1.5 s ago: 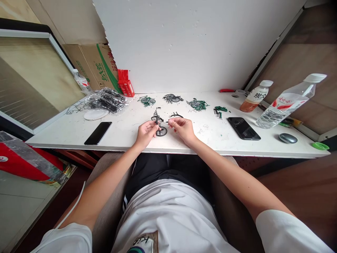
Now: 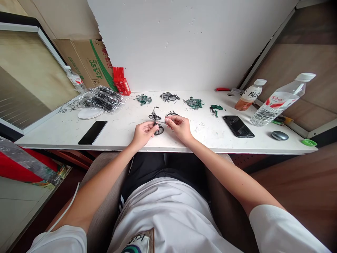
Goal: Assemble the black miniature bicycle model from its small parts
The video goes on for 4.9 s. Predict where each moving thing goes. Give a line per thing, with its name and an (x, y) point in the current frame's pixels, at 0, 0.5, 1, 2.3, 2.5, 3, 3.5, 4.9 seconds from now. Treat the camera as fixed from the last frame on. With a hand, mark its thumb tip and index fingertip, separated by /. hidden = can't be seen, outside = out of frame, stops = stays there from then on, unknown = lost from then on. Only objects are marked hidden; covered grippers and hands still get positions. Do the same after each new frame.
thin mini screwdriver: (162, 122) (163, 123) (163, 125) (162, 125) (163, 124) (162, 125) (164, 124) (173, 125)
right hand: (166, 119)/(165, 120) (164, 122)/(163, 120) (168, 119)/(163, 117) (165, 123)/(163, 114) (164, 123)/(160, 118) (165, 122)/(163, 115) (164, 124)/(161, 118) (173, 125)/(172, 126)

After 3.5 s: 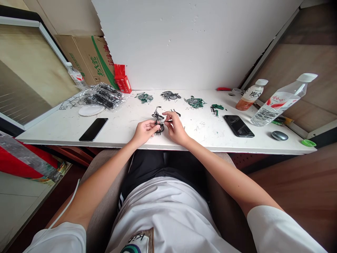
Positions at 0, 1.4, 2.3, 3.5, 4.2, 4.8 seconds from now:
black miniature bicycle frame: (157, 117) (153, 118) (153, 117) (156, 115) (147, 113) (144, 114)
thin mini screwdriver: (165, 122) (174, 124) stops
left hand: (161, 126)/(159, 124) (160, 125)/(156, 122) (160, 125)/(156, 122) (158, 123)/(155, 119) (152, 118)/(148, 116) (149, 117)/(145, 117)
right hand: (166, 122)/(162, 115) (174, 124)/(173, 125) (173, 124)/(171, 123) (170, 122)/(169, 120) (184, 111)/(179, 109) (183, 109)/(181, 111)

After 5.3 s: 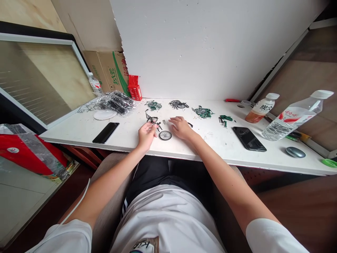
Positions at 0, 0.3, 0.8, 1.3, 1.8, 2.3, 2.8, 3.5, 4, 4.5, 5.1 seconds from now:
curved black miniature fender: (190, 124) (190, 124) (190, 124) (190, 124) (190, 124) (190, 124) (190, 124) (190, 124) (187, 122) (185, 120) hidden
left hand: (159, 124)/(155, 124) (159, 123)/(156, 124) (161, 124)/(158, 123) (161, 125)/(158, 123) (161, 125)/(158, 123) (163, 125)/(158, 124) (163, 127)/(159, 124) (165, 125)/(162, 126) (161, 123)/(162, 127) stops
right hand: (172, 125)/(168, 121) (169, 127)/(162, 126) (170, 127)/(166, 127) (169, 127)/(168, 128) (172, 122)/(166, 120) (165, 125)/(160, 126) (164, 126)/(159, 128) (164, 126)/(163, 127) (181, 118)/(175, 117) (192, 122)/(187, 121) (178, 126)/(173, 123)

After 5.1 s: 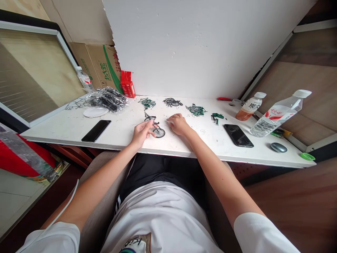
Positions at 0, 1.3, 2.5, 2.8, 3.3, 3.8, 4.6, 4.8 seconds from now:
black miniature bicycle frame: (151, 119) (149, 119) (143, 116) (143, 116) (144, 116) (148, 118) stops
curved black miniature fender: hidden (182, 123) (182, 123) (182, 120) (166, 114) (154, 119) (155, 124) (155, 120)
left hand: (154, 119)/(155, 125) (151, 118)/(153, 124) (147, 117)/(148, 120) (147, 116)/(148, 119) (147, 116)/(149, 119) (150, 117)/(152, 122) stops
right hand: (172, 123)/(167, 120) (182, 116)/(178, 114) unknown

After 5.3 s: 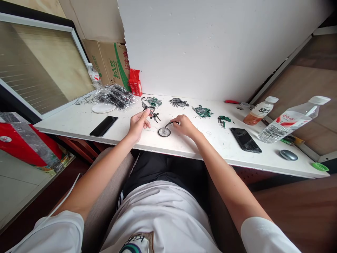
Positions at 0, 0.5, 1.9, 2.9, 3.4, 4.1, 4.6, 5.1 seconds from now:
curved black miniature fender: (172, 122) (167, 121) stops
right hand: (175, 122)/(170, 123) (163, 122)/(164, 122) stops

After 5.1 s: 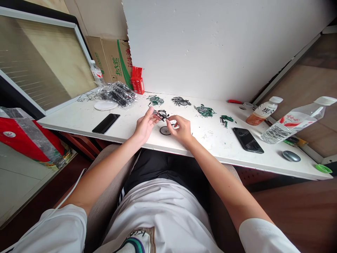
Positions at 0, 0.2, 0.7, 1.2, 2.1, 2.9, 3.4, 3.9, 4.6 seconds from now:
curved black miniature fender: (168, 120) (168, 120) (169, 122) (168, 121) (169, 122) (169, 123) (174, 124) (177, 125) (172, 115)
left hand: (153, 106)/(156, 112) (154, 107)/(156, 112) (155, 108)/(156, 113) (153, 106)/(155, 113) (151, 105)/(153, 112) (152, 106)/(153, 112) (161, 113)/(160, 117) (162, 117)/(159, 117) (159, 114)/(158, 117)
right hand: (168, 121)/(168, 121) (167, 121)/(168, 121) (166, 121)/(167, 123) (167, 120)/(168, 122) (165, 121)/(167, 123) (166, 122)/(166, 123) (170, 121)/(169, 122) (180, 119)/(177, 120) (176, 113)/(176, 116)

